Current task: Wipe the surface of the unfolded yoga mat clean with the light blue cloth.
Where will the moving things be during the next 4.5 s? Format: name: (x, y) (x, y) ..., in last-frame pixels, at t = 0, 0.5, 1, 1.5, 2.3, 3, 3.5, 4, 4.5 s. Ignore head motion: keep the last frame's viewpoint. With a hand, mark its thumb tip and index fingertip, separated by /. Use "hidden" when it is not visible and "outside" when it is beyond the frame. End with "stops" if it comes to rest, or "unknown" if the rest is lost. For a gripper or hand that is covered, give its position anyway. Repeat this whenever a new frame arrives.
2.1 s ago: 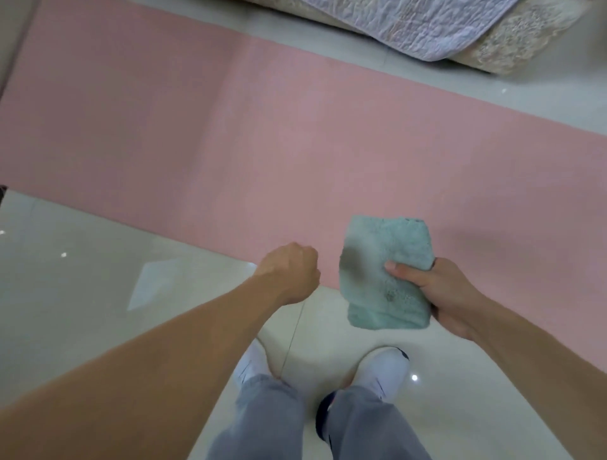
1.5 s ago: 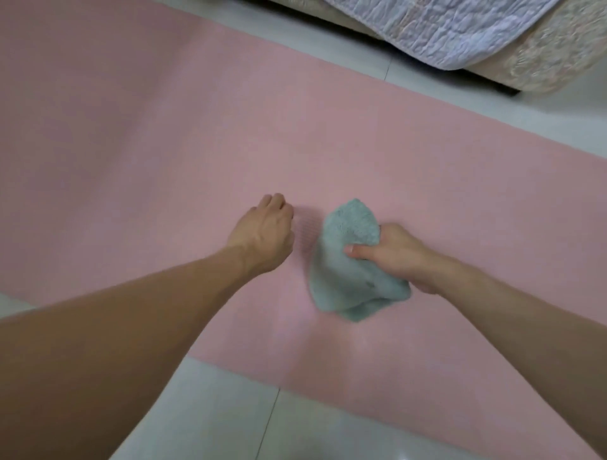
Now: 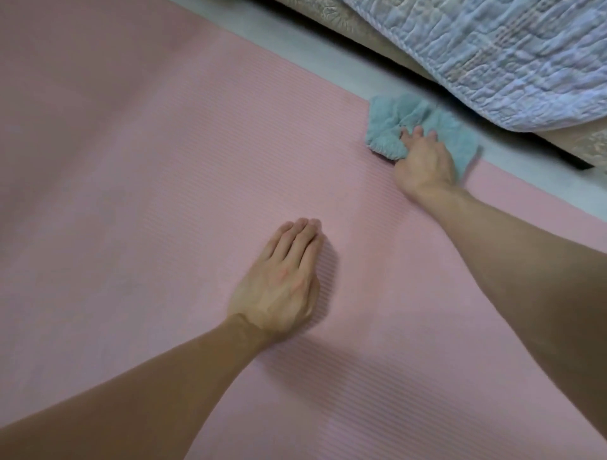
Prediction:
light blue cloth: (420, 136) (377, 242) (343, 359) (319, 397) outside (505, 219) (486, 166) (451, 286) (437, 346)
left hand: (309, 268)/(311, 232) (318, 273)/(312, 237) (315, 269)/(317, 230) (292, 325)/(297, 277) (302, 319)/(318, 290) (394, 284)/(393, 245) (392, 282)/(391, 245) (405, 308)/(394, 254) (397, 295)/(397, 255)
right hand: (414, 157)/(409, 122) (376, 290)/(364, 242) (337, 401)/(323, 348) (319, 442)/(300, 388) outside (509, 204)/(513, 198) (482, 188)/(468, 151) (439, 330)/(427, 281) (423, 395)/(411, 335)

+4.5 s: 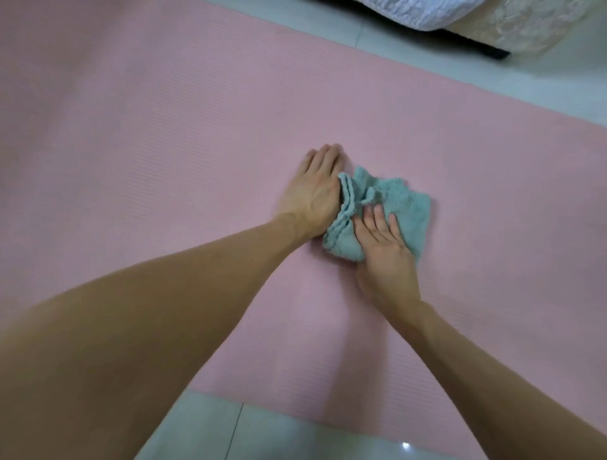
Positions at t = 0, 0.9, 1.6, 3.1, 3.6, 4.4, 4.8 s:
light blue cloth: (377, 214) (332, 384) (414, 278) (456, 130) (437, 265) (420, 334) (399, 426)
left hand: (340, 182)/(338, 152) (325, 249)/(328, 217) (391, 210)/(395, 176) (395, 208)/(392, 179) (399, 212)/(393, 180) (385, 272)/(385, 243) (384, 274)/(383, 244)
right hand: (370, 251)/(360, 215) (344, 414)/(317, 390) (430, 278)/(434, 282) (458, 165)/(443, 123) (430, 310)/(414, 259) (423, 380)/(401, 326) (422, 459)/(387, 437)

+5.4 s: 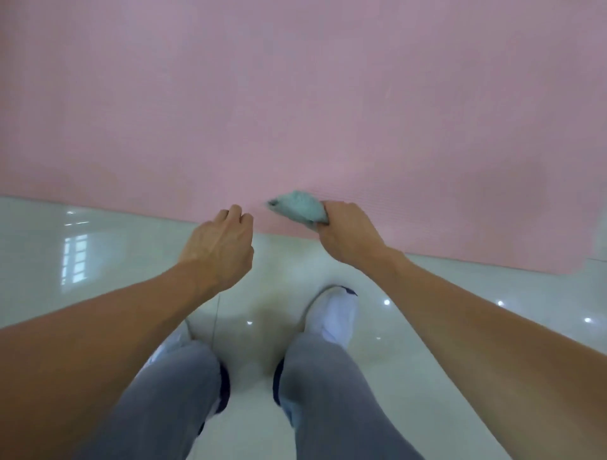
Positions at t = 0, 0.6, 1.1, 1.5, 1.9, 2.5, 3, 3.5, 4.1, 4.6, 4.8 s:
light blue cloth: (300, 208) (530, 292) (536, 350) (589, 276) (477, 269) (422, 153) (435, 93) outside (412, 1) (400, 104) (396, 121)
left hand: (241, 237)/(243, 226) (359, 260)/(347, 270) (359, 277)/(343, 293) (490, 273)/(477, 289) (392, 287)/(392, 301) (366, 120)/(364, 110) (382, 76)/(377, 47) (376, 73)/(370, 49) (376, 75)/(370, 50) (381, 78)/(376, 47) (381, 80)/(376, 45)
right hand: (319, 222)/(311, 219) (536, 285)/(543, 284) (540, 344)/(525, 335) (595, 266)/(589, 265) (482, 262)/(480, 258) (423, 143)/(423, 140) (436, 81)/(439, 76) outside (416, 39)/outside (400, 135)/(381, 105) (396, 147)/(378, 121)

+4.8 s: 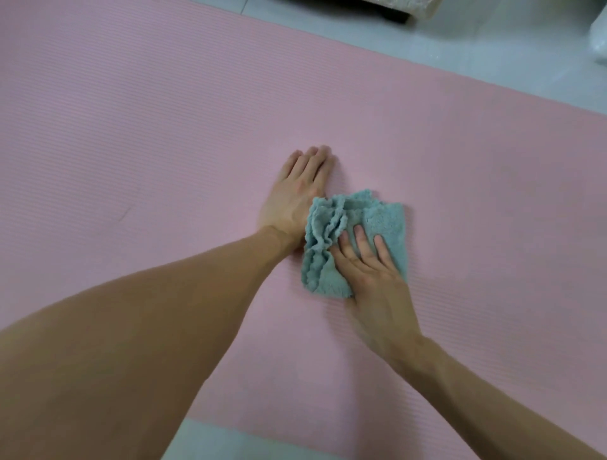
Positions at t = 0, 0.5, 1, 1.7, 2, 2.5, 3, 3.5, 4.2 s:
light blue cloth: (354, 243) (350, 274) (346, 426) (485, 178) (502, 27) (468, 91) (446, 202) (428, 270) (412, 367)
left hand: (333, 190)/(328, 150) (316, 262)/(310, 226) (295, 254)/(306, 225) (400, 204)/(391, 171) (397, 202)/(386, 171) (397, 201)/(385, 170) (406, 213)/(388, 176) (400, 203)/(393, 170) (381, 275)/(374, 239)
right hand: (352, 280)/(331, 240) (354, 320)/(326, 272) outside/(350, 453) (495, 156)/(488, 155) (512, 18)/(519, 12) (468, 115)/(458, 89) (442, 245)/(427, 205) (420, 301)/(409, 262) (424, 412)/(389, 364)

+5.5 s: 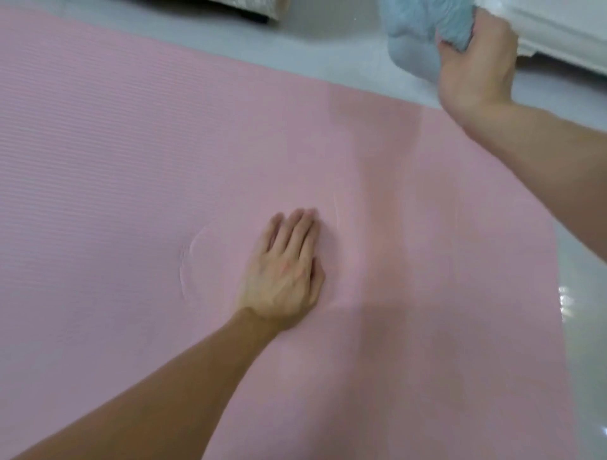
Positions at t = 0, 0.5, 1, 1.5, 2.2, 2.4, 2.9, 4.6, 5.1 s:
light blue cloth: (425, 28) (387, 98) (369, 194) (352, 368) outside outside outside (497, 419) (465, 372)
left hand: (313, 254)/(308, 219) (313, 256)/(308, 221) (314, 260)/(308, 225) (315, 259)/(309, 220) (303, 363)/(302, 318) (300, 366)/(301, 319) outside/(289, 458) (407, 424)/(403, 402) (390, 258)/(384, 225)
right hand: (446, 36)/(444, 30) (386, 131)/(375, 96) (371, 240)/(358, 203) (365, 417)/(341, 363) outside outside outside (507, 406)/(509, 413) (446, 340)/(464, 341)

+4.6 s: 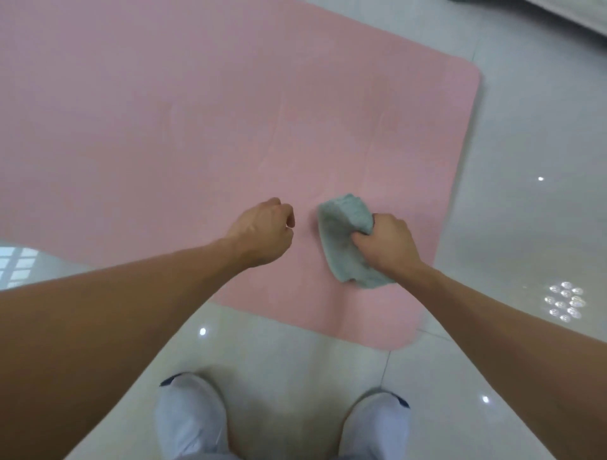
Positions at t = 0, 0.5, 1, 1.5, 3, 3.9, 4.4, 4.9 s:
light blue cloth: (350, 241) (342, 216) (354, 147) outside (317, 151) (274, 287) (355, 250) (446, 48)
left hand: (281, 222)/(289, 220) (308, 134)/(310, 112) (302, 134)/(299, 109) (299, 131)/(297, 107) (279, 184)/(279, 156) (269, 195)/(277, 170) (288, 181)/(291, 167) (357, 162)/(353, 137)
right hand: (358, 233)/(359, 239) (335, 196)/(343, 193) (352, 136)/(359, 140) outside (318, 178)/(305, 142) (294, 312)/(270, 295) (375, 241)/(355, 233) (471, 37)/(472, 34)

